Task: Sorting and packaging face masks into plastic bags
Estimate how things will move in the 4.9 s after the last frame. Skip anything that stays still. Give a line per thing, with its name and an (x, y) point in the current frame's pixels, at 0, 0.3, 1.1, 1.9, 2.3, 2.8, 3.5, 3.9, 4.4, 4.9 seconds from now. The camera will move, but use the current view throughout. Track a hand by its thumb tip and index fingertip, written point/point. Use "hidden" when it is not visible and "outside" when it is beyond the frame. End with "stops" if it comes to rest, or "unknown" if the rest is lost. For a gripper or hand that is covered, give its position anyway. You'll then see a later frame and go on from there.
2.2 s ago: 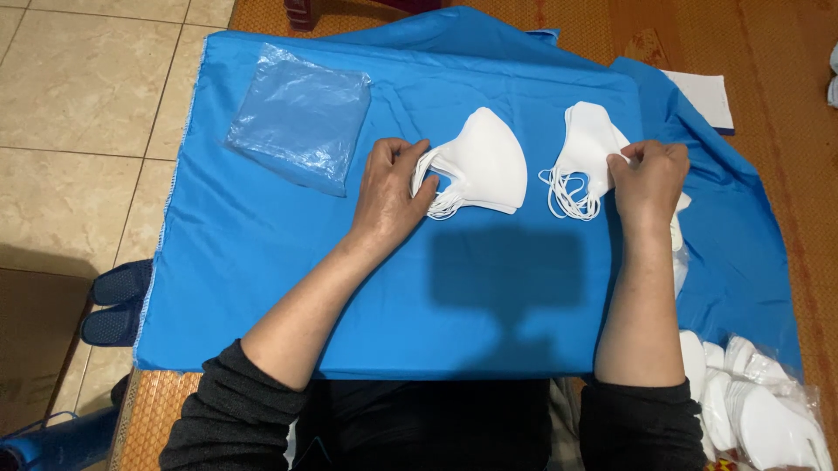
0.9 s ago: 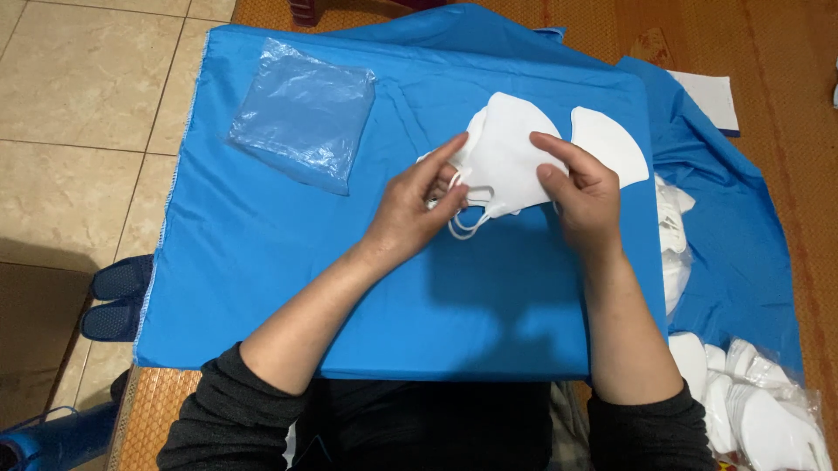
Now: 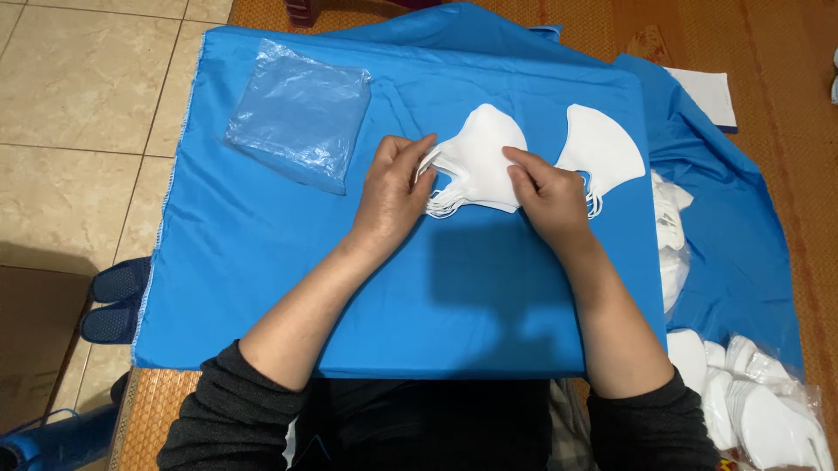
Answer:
white face mask: (602, 148) (602, 148) (602, 148) (597, 147) (595, 145) (574, 137) (514, 160) (496, 154) (491, 149) (485, 154)
left hand: (429, 172)/(432, 136) (430, 179)/(426, 142) (433, 171)/(425, 142) (431, 169)/(425, 142) (431, 171)/(427, 143) (448, 179)/(439, 146) (476, 215)/(461, 135) (468, 199)/(468, 144) (428, 165)/(430, 125) (439, 172)/(432, 136)
right hand: (517, 168)/(506, 149) (511, 171)/(502, 153) (607, 157)/(627, 143) (610, 157)/(621, 154) (618, 155)/(619, 159) (591, 146)/(599, 147) (540, 173)/(551, 166) (528, 162)/(525, 143) (528, 160)/(523, 139) (514, 165)/(508, 146)

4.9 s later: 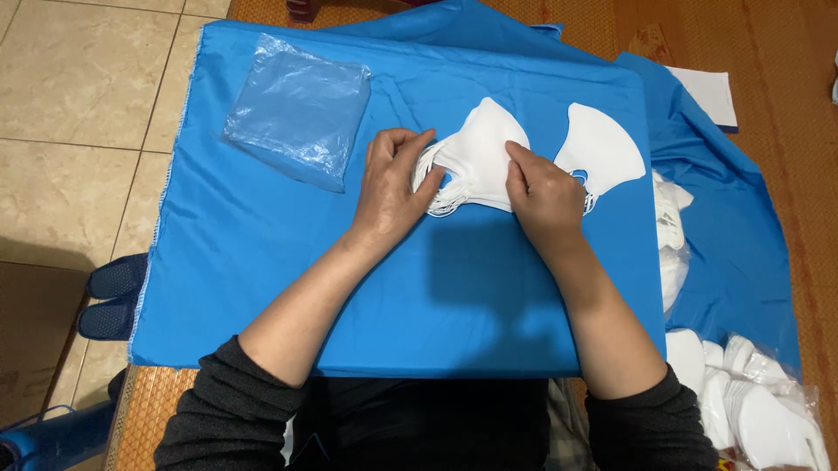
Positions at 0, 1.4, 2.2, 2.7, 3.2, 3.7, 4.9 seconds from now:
white face mask: (602, 147) (602, 147) (602, 137) (521, 136) (496, 149) (488, 153) (488, 153)
left hand: (440, 170)/(434, 133) (434, 171)/(433, 134) (459, 180)/(446, 123) (459, 184)/(452, 124) (431, 163)/(438, 126) (430, 167)/(428, 125) (432, 164)/(431, 129)
right hand: (516, 162)/(510, 143) (604, 152)/(628, 132) (620, 145)/(649, 120) (543, 154)/(556, 120) (522, 160)/(522, 136) (558, 140)/(564, 120) (609, 155)/(617, 151)

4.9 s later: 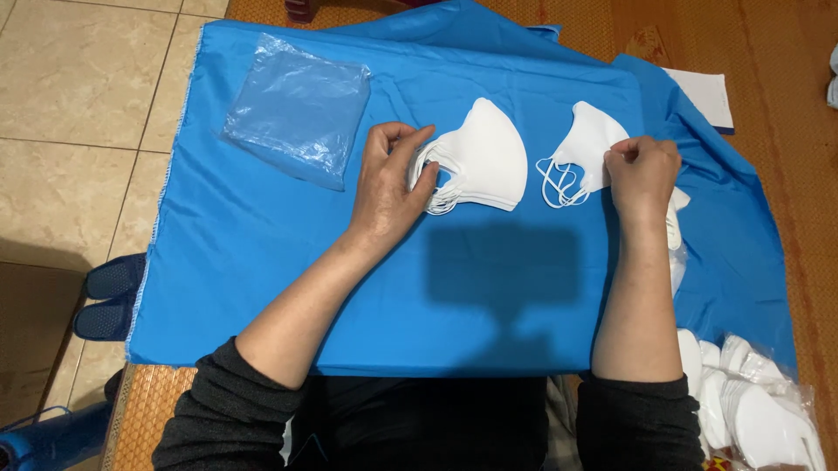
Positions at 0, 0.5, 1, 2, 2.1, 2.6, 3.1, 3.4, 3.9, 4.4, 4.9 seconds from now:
white face mask: (596, 145) (592, 142) (508, 156) (487, 153) stops
white face mask: hidden hidden (600, 142) (600, 142) (600, 142) (600, 142) (600, 142) (594, 140) (593, 139) (568, 145) (552, 151)
left hand: (434, 164)/(433, 129) (445, 168)/(441, 129) (467, 195)/(475, 146) (426, 171)/(434, 139) (423, 174)/(430, 137) (433, 171)/(428, 135) (436, 168)/(430, 134) (436, 168)/(431, 133) (435, 166)/(432, 134) (442, 175)/(440, 141) (465, 189)/(457, 145)
right hand: (608, 156)/(616, 152) (619, 141)/(629, 140) (547, 165)/(561, 163) (518, 160)/(513, 143) (519, 160)/(513, 144) (578, 142)/(576, 128) (592, 157)/(618, 131) (592, 155)/(606, 141) (600, 152)/(604, 153) (591, 140)/(594, 139) (567, 144)/(576, 146)

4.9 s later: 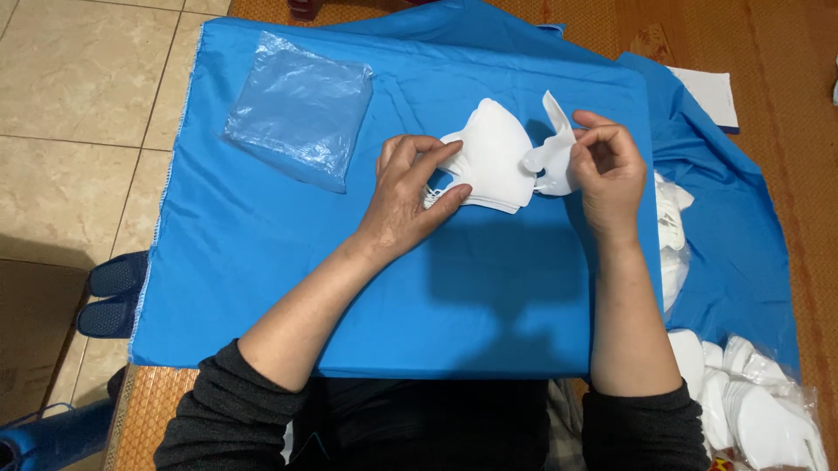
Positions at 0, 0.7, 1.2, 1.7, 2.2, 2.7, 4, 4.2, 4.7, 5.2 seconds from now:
white face mask: (558, 153) (512, 172) (495, 173) (502, 152) (494, 158) hidden hidden hidden hidden hidden
stack of white face masks: (492, 161) (492, 161) (492, 161) (492, 161) (492, 161) (497, 166) (498, 183) (503, 185) stops
left hand: (468, 189)/(460, 144) (493, 230)/(486, 148) (472, 193)/(471, 174) (435, 166)/(432, 135) (440, 169)/(420, 121) (495, 154)/(451, 134) (476, 193)/(471, 128) (481, 198)/(475, 126) (483, 197)/(480, 130) (485, 195)/(485, 135)
right hand: (571, 144)/(581, 145) (536, 171)/(546, 169) (515, 180)/(518, 169) (534, 155)/(544, 120) (520, 152)/(558, 112) (498, 166)/(537, 117) (490, 195)/(527, 134) (485, 194)/(538, 134) (486, 197)/(523, 134) (483, 199)/(519, 135)

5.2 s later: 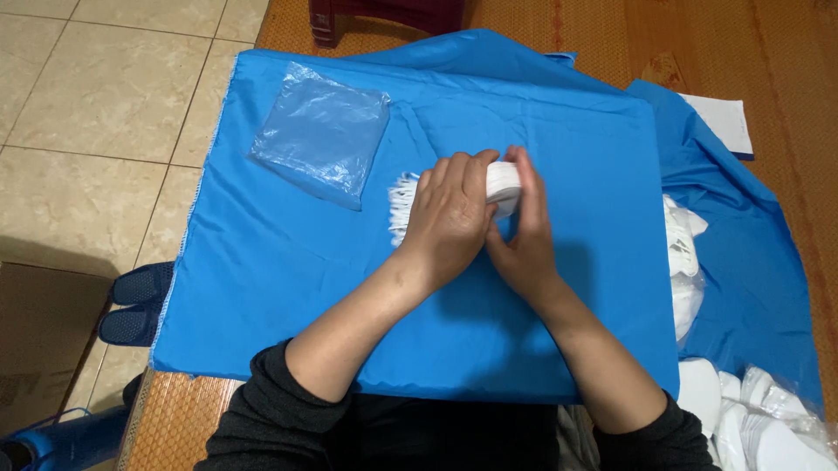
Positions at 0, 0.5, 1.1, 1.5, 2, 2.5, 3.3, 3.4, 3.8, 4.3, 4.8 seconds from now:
stack of white face masks: (495, 187) (493, 185) (495, 190) (494, 184) (466, 206) (463, 206) (466, 205) (464, 209) (456, 213) (458, 211) (450, 208)
clear plastic bag: (322, 133) (322, 133) (322, 133) (322, 133) (322, 133) (326, 132) (441, 141) (443, 138) (448, 138) (456, 144) (455, 137)
left hand: (492, 208)/(492, 151) (483, 211)/(483, 158) (487, 208)/(485, 167) (432, 219)/(438, 162) (375, 218)/(374, 191) (296, 167)/(318, 125) (430, 172)/(436, 156) (435, 168)/(439, 150) (439, 159)/(443, 147) (426, 176)/(435, 168) (438, 188)/(392, 130)
right hand: (490, 213)/(524, 152) (486, 218)/(532, 152) (498, 214)/(519, 160) (521, 201)/(546, 145) (498, 213)/(497, 167) (497, 212)/(491, 172) (491, 214)/(484, 177) (491, 213)/(477, 181) (486, 216)/(468, 193) stops

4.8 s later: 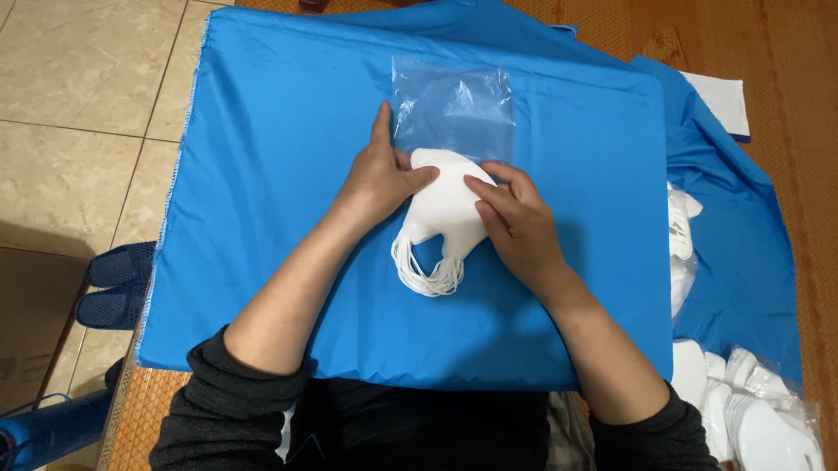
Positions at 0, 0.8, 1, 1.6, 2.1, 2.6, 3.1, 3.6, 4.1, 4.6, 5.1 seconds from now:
stack of white face masks: (449, 198) (440, 194) (443, 191) (464, 176) (481, 159) (479, 136) (466, 112) (446, 101) (446, 107) (450, 109) (450, 113)
clear plastic bag: (453, 116) (458, 125) (464, 128) (481, 123) (476, 117) (469, 117) (457, 116) (444, 112) (445, 123) (451, 122) (449, 116)
left hand: (433, 172)/(383, 107) (431, 156)/(438, 129) (432, 149)/(445, 130) (427, 162)/(456, 131) (430, 168)/(460, 129) (420, 161)/(444, 120) (422, 176)/(447, 114) (427, 190)/(446, 134) (431, 165)/(445, 145) (413, 172)/(413, 152) (420, 148)/(401, 163)
right hand: (484, 199)/(469, 176) (469, 199)/(440, 175) (472, 198)/(447, 173) (489, 199)/(436, 176) (502, 180)/(457, 152) (499, 163)/(454, 131) (483, 151)/(442, 111) (462, 152)/(440, 97) (478, 190)/(470, 152) (494, 196)/(484, 180) (494, 152)/(496, 154)

